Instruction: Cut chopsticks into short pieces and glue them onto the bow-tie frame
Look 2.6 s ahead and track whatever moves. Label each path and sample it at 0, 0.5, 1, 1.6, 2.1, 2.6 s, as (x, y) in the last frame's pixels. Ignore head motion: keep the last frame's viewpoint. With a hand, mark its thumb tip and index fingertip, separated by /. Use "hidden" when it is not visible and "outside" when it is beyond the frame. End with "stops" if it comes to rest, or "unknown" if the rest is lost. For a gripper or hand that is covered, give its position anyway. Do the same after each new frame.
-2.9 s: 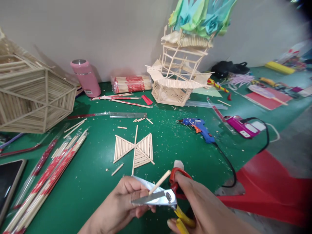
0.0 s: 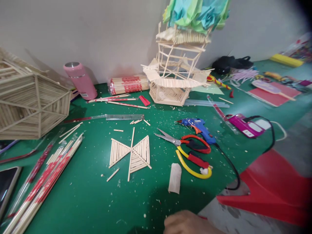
short wooden chopstick piece: hidden hidden (152, 213) (148, 175) (122, 165) (121, 165)

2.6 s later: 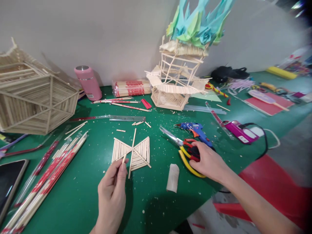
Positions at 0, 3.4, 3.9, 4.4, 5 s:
red and yellow scissors: (185, 147) hidden hidden (187, 214) (192, 153)
short wooden chopstick piece: (123, 162) (161, 193) (161, 193) (161, 195) (130, 175)
left hand: (125, 166)/(127, 162) (157, 200)/(158, 199) (157, 201)/(161, 198) (153, 195)/(162, 195) (129, 177)/(133, 177)

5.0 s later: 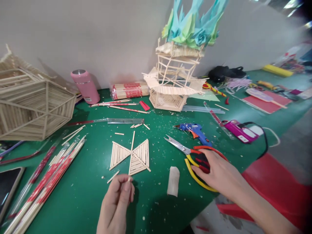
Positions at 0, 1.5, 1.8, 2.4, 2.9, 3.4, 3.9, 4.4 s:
short wooden chopstick piece: (129, 180) (137, 177) (136, 177) (135, 174) (136, 173) (140, 171) stops
left hand: (128, 183)/(133, 183) (129, 182)/(134, 179) (129, 180)/(132, 177) (130, 178)/(130, 176) (130, 179)/(132, 176) (130, 179)/(133, 176) (131, 179)/(133, 176) (131, 178)/(132, 173)
right hand: (195, 164)/(198, 152) (147, 176)/(143, 175) (143, 173)/(143, 176) (144, 170)/(142, 174) (144, 170)/(141, 173) (148, 168)/(146, 165) (150, 166)/(149, 169) (150, 166)/(150, 169)

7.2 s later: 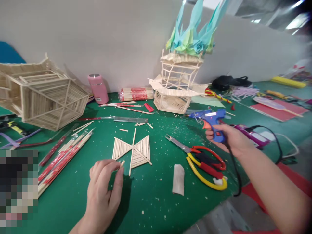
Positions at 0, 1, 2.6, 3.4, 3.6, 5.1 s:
short wooden chopstick piece: (122, 164) (123, 199) (125, 197) (124, 196) (124, 196) (124, 199)
blue hot glue gun: hidden (175, 171) (168, 173) (169, 170) hidden (181, 168)
left hand: (120, 169)/(123, 168) (126, 178)/(131, 176) (126, 175)/(131, 173) (126, 173)/(130, 174) (125, 174)/(130, 174) (123, 180)/(130, 176)

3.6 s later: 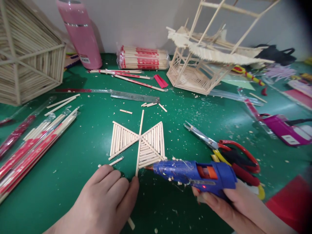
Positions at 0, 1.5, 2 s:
left hand: (131, 184)/(138, 179) (128, 190)/(137, 180) (127, 191)/(136, 179)

